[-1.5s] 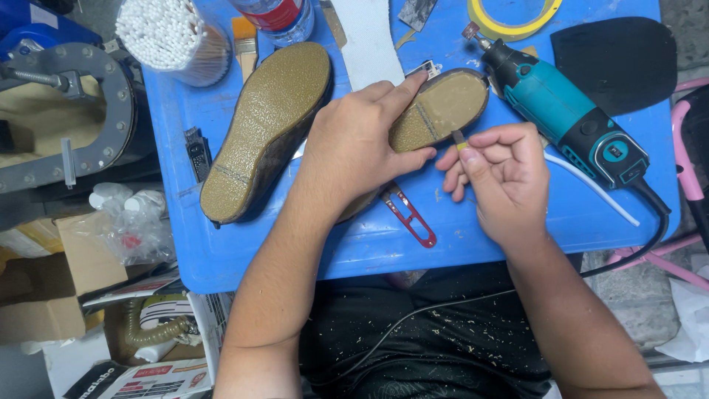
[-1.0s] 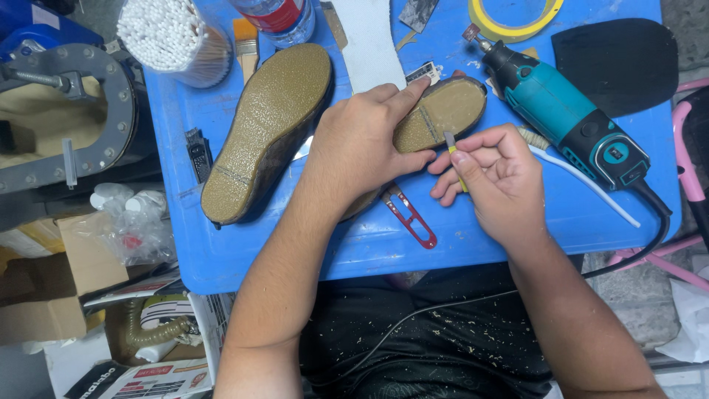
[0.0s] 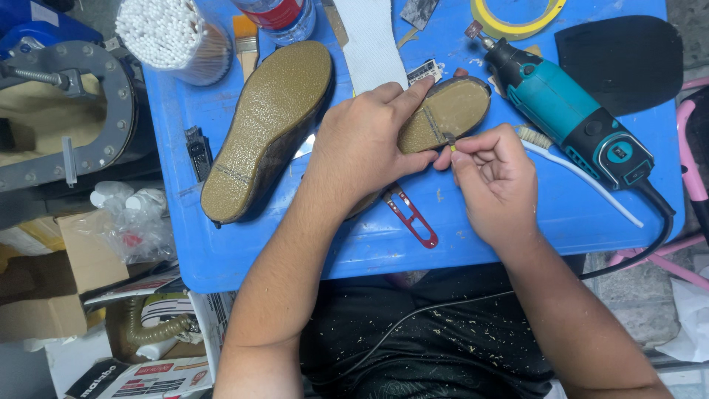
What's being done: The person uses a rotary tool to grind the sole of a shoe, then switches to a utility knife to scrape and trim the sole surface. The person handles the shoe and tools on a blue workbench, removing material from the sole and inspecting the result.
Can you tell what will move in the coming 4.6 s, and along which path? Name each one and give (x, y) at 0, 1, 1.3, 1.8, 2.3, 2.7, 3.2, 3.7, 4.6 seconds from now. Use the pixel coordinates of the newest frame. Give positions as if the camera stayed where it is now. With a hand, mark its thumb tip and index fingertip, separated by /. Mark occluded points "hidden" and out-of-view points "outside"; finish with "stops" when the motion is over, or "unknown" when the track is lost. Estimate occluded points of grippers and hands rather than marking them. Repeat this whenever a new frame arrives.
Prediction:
brown patterned shoe with tan sole and ground heel: (399, 141) (399, 141) (402, 134) (395, 112) (393, 119) (393, 109) (388, 110) (388, 115) (385, 130)
slim yellow utility knife: (456, 158) (454, 160) hidden hidden hidden (534, 85) hidden hidden (508, 93)
left hand: (430, 162)/(429, 72) (429, 162)/(428, 74) (436, 166)/(435, 60) (425, 138)/(424, 26) (424, 152)/(438, 42) (408, 131)/(432, 48) (406, 140)/(427, 36) (405, 141)/(432, 43) (422, 154)/(426, 123)
right hand: (456, 156)/(464, 148) (452, 154)/(471, 152) (504, 142)/(532, 101) (500, 40)/(496, 23) (491, 85)/(501, 60) (485, 71)/(497, 65) (514, 59)/(519, 51) (469, 78)/(479, 59) (473, 69)/(474, 69)

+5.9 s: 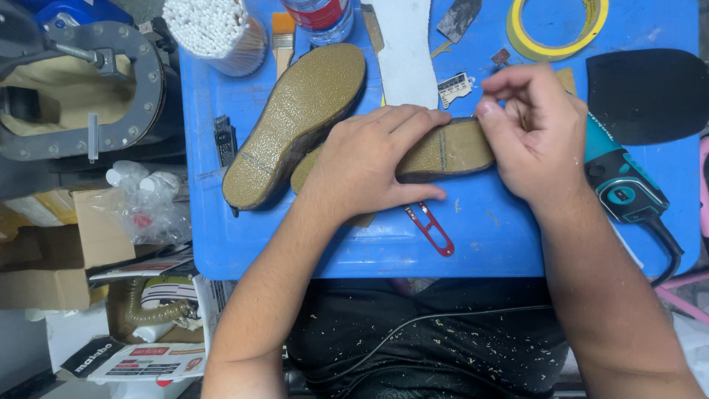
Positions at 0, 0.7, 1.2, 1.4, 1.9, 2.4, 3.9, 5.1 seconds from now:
brown patterned shoe with tan sole and ground heel: (399, 153) (411, 143) (421, 148) (424, 146) (422, 141) (423, 143) (427, 139) (398, 115)
slim yellow utility knife: hidden hidden hidden (476, 113) (476, 114) (475, 115) hidden (514, 105)
left hand: (442, 182)/(443, 118) (445, 134)/(400, 59) (456, 154)/(409, 48) (461, 160)/(412, 44) (454, 153)/(401, 41) (453, 153)/(401, 43) (396, 87)/(406, 84) (434, 133)/(414, 44)
right hand: (493, 106)/(498, 94) (485, 116)/(460, 101) (468, 114)/(451, 89) (466, 116)/(464, 85) (460, 114)/(456, 94) (457, 114)/(452, 98) (498, 115)/(507, 67) (502, 117)/(533, 87)

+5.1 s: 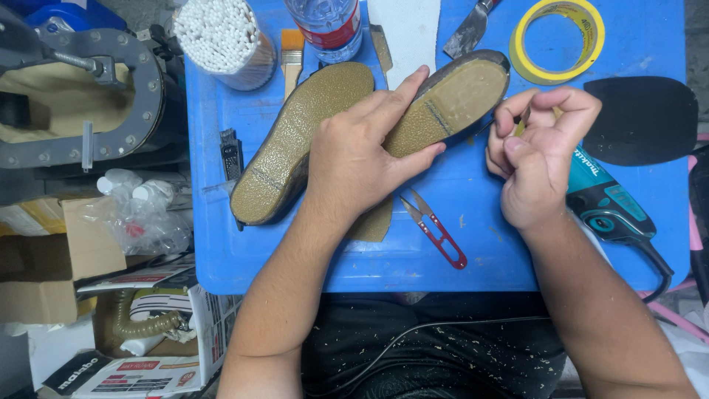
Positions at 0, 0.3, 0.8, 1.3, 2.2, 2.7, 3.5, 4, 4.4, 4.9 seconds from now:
brown patterned shoe with tan sole and ground heel: (408, 133) (404, 132) (402, 134) (403, 137) (344, 126) (314, 165) (383, 162) (383, 160) (390, 169) (402, 186)
slim yellow utility knife: (521, 127) (474, 143) (465, 142) (462, 146) (470, 171) (458, 171) stops
loose tan rubber sole piece: (371, 218) (371, 218) (371, 218) (371, 218) (371, 218) (355, 214) (445, 120) (439, 118) (442, 118) (448, 109)
left hand: (441, 152)/(426, 65) (437, 150)/(420, 65) (435, 150)/(418, 67) (433, 154)/(419, 71) (381, 139)/(337, 59) (349, 172)/(309, 84) (398, 196)/(403, 106) (406, 194)/(402, 104) (419, 192)/(402, 107) (411, 169)/(417, 111)
right hand: (507, 137)/(537, 110) (472, 144)/(480, 135) (464, 142)/(470, 132) (459, 143)/(463, 139) (448, 171)/(447, 159) (369, 224)/(369, 146) (454, 125)/(503, 66) (451, 133)/(497, 63) (455, 131)/(499, 59) (465, 121)/(483, 66)

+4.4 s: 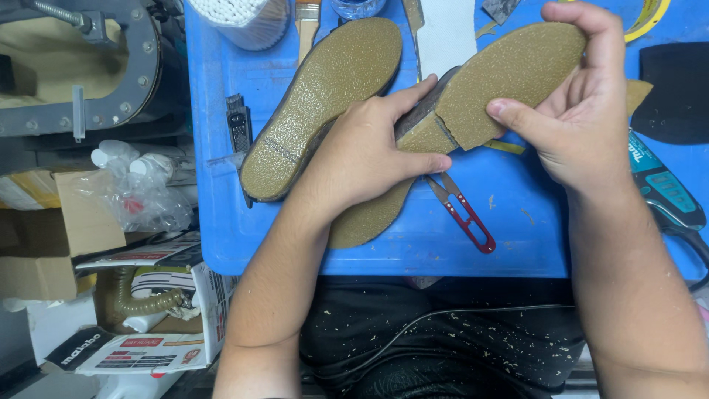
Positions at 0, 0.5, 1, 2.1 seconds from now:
brown patterned shoe with tan sole and ground heel: (419, 144) (432, 163) (427, 168) (443, 169)
loose tan rubber sole piece: (507, 83) (519, 72) (517, 74) (509, 52)
left hand: (450, 170)/(435, 75) (446, 145)/(452, 80) (446, 126)/(455, 75) (432, 80)/(474, 70)
right hand: (495, 103)/(555, 19) (508, 92)/(538, 27) (503, 94)/(507, 55) (505, 151)/(570, 15)

